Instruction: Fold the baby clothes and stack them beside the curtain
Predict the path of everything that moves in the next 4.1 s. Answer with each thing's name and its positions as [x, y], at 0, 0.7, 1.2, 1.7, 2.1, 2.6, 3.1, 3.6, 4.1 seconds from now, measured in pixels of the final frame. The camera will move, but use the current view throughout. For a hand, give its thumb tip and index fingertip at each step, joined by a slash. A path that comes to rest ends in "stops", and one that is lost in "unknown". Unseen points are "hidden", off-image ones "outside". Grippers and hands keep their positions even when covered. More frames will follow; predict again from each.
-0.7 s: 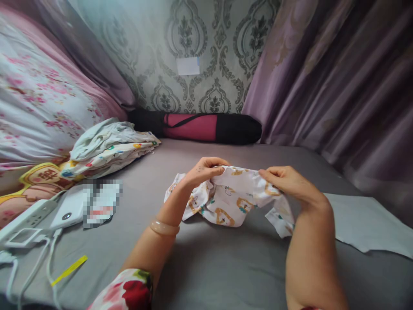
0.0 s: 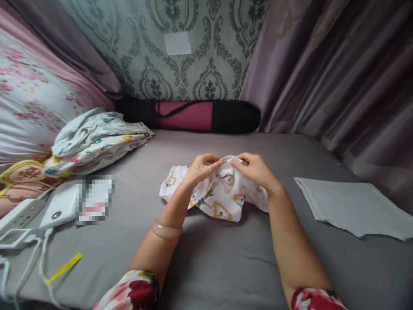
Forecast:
white lion-print baby shirt: [221, 191] [225, 190] [223, 190] [220, 189] [221, 187] [213, 177] [212, 180] [219, 162] [233, 170]
left hand: [224, 162]/[221, 166] [218, 186]/[215, 180] [209, 183]/[214, 181] [200, 170]/[208, 169] [206, 164]/[204, 163] [179, 141]/[177, 141] [148, 108]/[147, 105] [140, 92]/[136, 97] [167, 94]/[165, 98]
right hand: [231, 164]/[231, 165] [242, 162]/[247, 168] [242, 166]/[246, 170] [242, 171]/[241, 171] [241, 169]/[241, 168] [250, 149]/[254, 150] [282, 113]/[280, 111] [318, 107]/[302, 105] [324, 95]/[302, 100]

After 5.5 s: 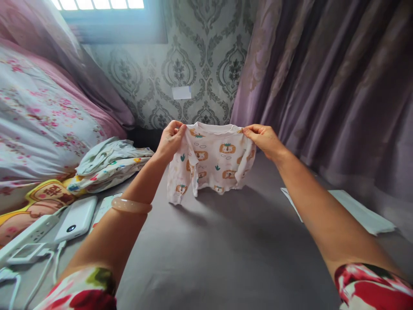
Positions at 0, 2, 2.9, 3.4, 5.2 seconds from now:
white lion-print baby shirt: [213, 158] [220, 234] [216, 211] [212, 199] [213, 199]
left hand: [186, 126]/[184, 130] [187, 163]/[182, 167] [196, 172]/[193, 177] [193, 167]/[191, 171] [231, 180]/[231, 173]
right hand: [240, 128]/[240, 133] [247, 170]/[246, 170] [228, 177]/[230, 178] [222, 169]/[224, 170] unknown

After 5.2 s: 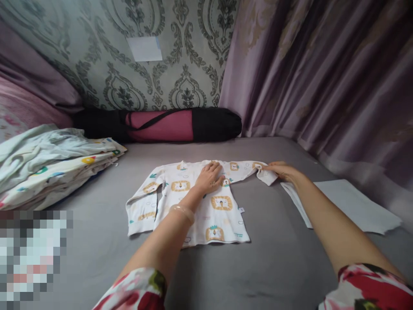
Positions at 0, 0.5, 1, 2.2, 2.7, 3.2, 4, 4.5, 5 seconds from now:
white lion-print baby shirt: [201, 203] [203, 203] [203, 203] [206, 200] [201, 198] [199, 195] stops
left hand: [224, 177]/[223, 167] [228, 181]/[225, 168] [229, 182]/[226, 169] [227, 181]/[222, 168] [131, 193]/[127, 193] [147, 215]/[133, 224] [90, 196]/[99, 194] [103, 190]/[98, 192] [100, 184]/[95, 183]

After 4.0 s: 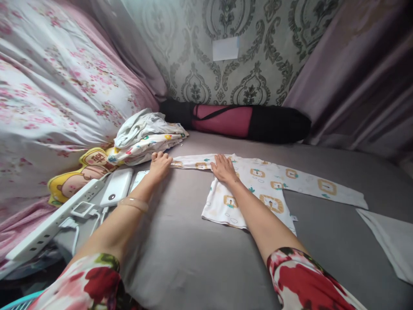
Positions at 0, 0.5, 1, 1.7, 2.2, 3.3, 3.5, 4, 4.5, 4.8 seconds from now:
left hand: [167, 162]/[171, 163] [173, 161]/[169, 161] [172, 156]/[169, 155] [173, 152]/[172, 151] unknown
right hand: [212, 163]/[215, 156] [213, 163]/[213, 157] [212, 163]/[213, 157] [205, 167]/[212, 157] [204, 168]/[213, 155] [206, 169]/[214, 155] [206, 169]/[213, 155] [209, 164]/[215, 154] [289, 198]/[288, 206] [289, 229]/[299, 244]

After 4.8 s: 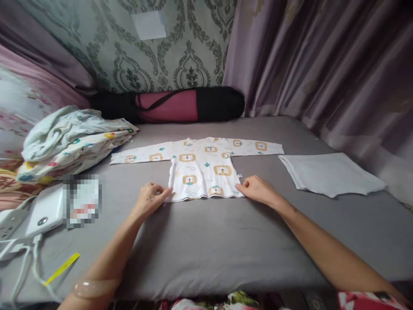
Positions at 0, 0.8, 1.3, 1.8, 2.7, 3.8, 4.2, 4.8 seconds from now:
left hand: [171, 188]/[164, 198] [169, 190]/[163, 194] [167, 158]/[170, 158] unknown
right hand: [237, 184]/[246, 192] [242, 185]/[245, 188] [157, 204]/[159, 196] [164, 193]/[158, 195] [236, 154]/[232, 154] [225, 156]/[222, 150] [211, 163]/[215, 152] [216, 179]/[214, 167]

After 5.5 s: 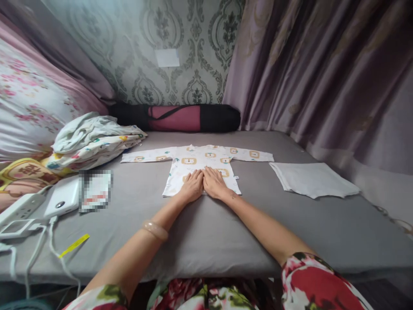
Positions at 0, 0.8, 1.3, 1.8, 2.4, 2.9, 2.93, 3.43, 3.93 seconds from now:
left hand: [202, 182]/[205, 174] [178, 192]/[186, 180] [177, 192]/[184, 183] [182, 185]/[186, 182] [224, 152]/[228, 152] [230, 158]/[229, 150] [231, 158]/[229, 150] [233, 160]/[230, 151] [235, 159]/[231, 151]
right hand: [204, 178]/[202, 170] [248, 178]/[241, 176] [266, 157]/[268, 156] unknown

